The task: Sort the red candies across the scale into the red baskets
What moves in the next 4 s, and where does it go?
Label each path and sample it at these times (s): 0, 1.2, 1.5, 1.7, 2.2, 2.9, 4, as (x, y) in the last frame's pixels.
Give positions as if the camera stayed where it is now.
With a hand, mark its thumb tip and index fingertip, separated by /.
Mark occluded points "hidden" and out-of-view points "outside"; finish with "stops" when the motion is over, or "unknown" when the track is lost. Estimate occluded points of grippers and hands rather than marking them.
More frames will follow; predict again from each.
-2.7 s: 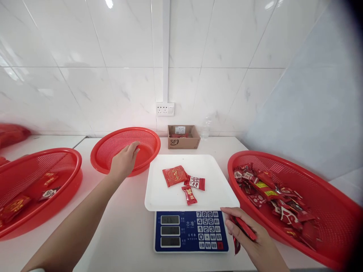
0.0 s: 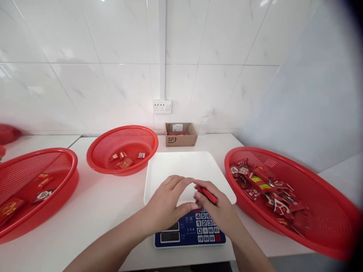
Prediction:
flat red candy with white label: (208, 195) (171, 170) stops
red candy with white dots: hidden hidden hidden hidden hidden (262, 168) (181, 163)
left hand: (195, 202)/(194, 179) (155, 181)/(153, 179) (165, 183)/(163, 181) (162, 184)/(161, 180) (166, 185)/(167, 181) (166, 180)/(166, 177) (161, 191)/(165, 186)
right hand: (196, 189)/(191, 181) (257, 190)/(253, 181) (265, 200)/(260, 186) (256, 186)/(249, 177) (247, 190)/(246, 185) (252, 171)/(252, 166) (189, 174)/(180, 165)

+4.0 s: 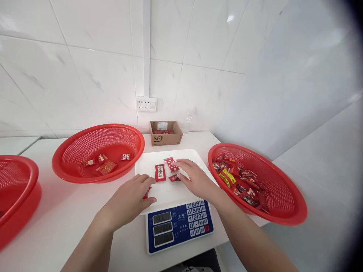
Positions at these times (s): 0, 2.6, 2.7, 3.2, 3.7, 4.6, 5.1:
small red candy: (146, 194) (163, 193) stops
long red candy with cream label: hidden hidden hidden (238, 158) (207, 187) (170, 203) (120, 225)
red and black candy: hidden hidden hidden hidden (201, 211) (197, 232) (194, 247)
left hand: (154, 196)/(156, 189) (164, 196)/(168, 184) (164, 196)/(167, 183) (170, 192)/(171, 175) (159, 181)/(162, 175) outside/(224, 262) (127, 241)/(148, 237)
right hand: (179, 174)/(170, 165) (217, 173)/(217, 169) (218, 170)/(219, 167) (227, 157)/(223, 156) (193, 190)/(188, 192) unknown

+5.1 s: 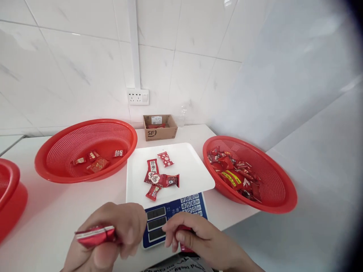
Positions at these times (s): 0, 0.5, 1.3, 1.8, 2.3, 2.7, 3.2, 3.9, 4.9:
dark red candy: (171, 181) (171, 181) (174, 182) (176, 183) (177, 181) stops
long red candy with cream label: (95, 236) (74, 229) (78, 223) (81, 222) (96, 217) (131, 182) (131, 186) (169, 221) (179, 228)
red and black candy: (186, 243) hidden hidden hidden hidden hidden (199, 193) (188, 221) hidden
left hand: (102, 255)/(129, 245) (72, 237)/(109, 233) (85, 225)/(116, 223) (83, 226)/(115, 224) (107, 217)/(127, 216) (135, 187)/(141, 175) (137, 192)/(144, 181) (170, 226)/(171, 225) (185, 247)/(162, 240)
right hand: (175, 230)/(162, 231) (172, 186)/(167, 177) (157, 190)/(153, 187) (172, 171)/(164, 164) (182, 177)/(169, 170) (189, 185)/(178, 180) (189, 192)/(181, 179) (176, 234)/(176, 226) (183, 234)/(192, 232)

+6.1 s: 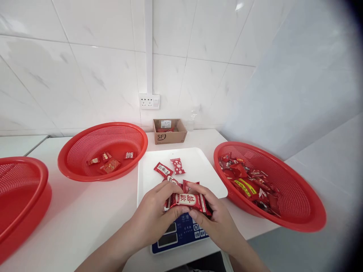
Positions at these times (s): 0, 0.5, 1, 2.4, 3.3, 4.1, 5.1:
long red candy with cream label: (187, 199) (187, 201) (184, 187) (170, 185) (170, 186) (173, 198) (254, 190)
red and black candy: (206, 206) (208, 209) hidden (189, 222) (188, 221) hidden hidden
left hand: (184, 205)/(184, 198) (182, 205)/(186, 200) (185, 193)/(184, 182) (169, 174)/(174, 181) (169, 174)/(178, 179) (178, 184)/(171, 203) (165, 198)/(163, 197)
right hand: (189, 208)/(185, 186) (190, 206)/(186, 197) (191, 184)/(185, 170) (176, 190)/(172, 203) (175, 191)/(173, 203) (172, 206)/(173, 217) (241, 191)/(235, 196)

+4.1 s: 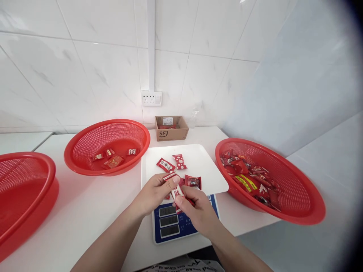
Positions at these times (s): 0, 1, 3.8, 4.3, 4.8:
small red candy: hidden (169, 190) (116, 149) stops
long red candy with cream label: (176, 190) (255, 185) hidden hidden hidden
red plastic basket: (107, 147) (107, 147) hidden outside outside
red plastic basket: (18, 196) (18, 196) (18, 196) (81, 143) (104, 144)
left hand: (181, 177)/(174, 195) (168, 191)/(166, 190) unknown
right hand: (175, 197)/(176, 208) (242, 185)/(236, 190) unknown

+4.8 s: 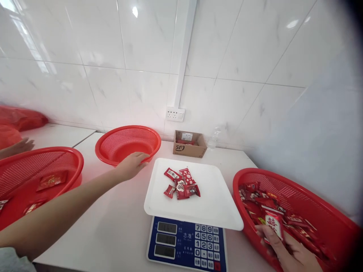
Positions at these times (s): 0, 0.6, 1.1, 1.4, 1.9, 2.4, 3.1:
flat red candy with white label: (172, 175) (172, 175) (173, 174) (171, 171) (151, 165) (131, 159) (131, 159)
dark red candy: (193, 191) (193, 191) (193, 191) (193, 191) (193, 191) (195, 192) (160, 147)
red candy with round white label: (181, 187) (181, 187) (181, 187) (181, 187) (181, 187) (190, 193) hidden
left hand: (148, 163)/(151, 159) (157, 166)/(162, 166) (166, 173)/(171, 167) (167, 172)/(171, 168) (182, 186)/(184, 169) (198, 201)/(195, 190) (166, 149)/(160, 150)

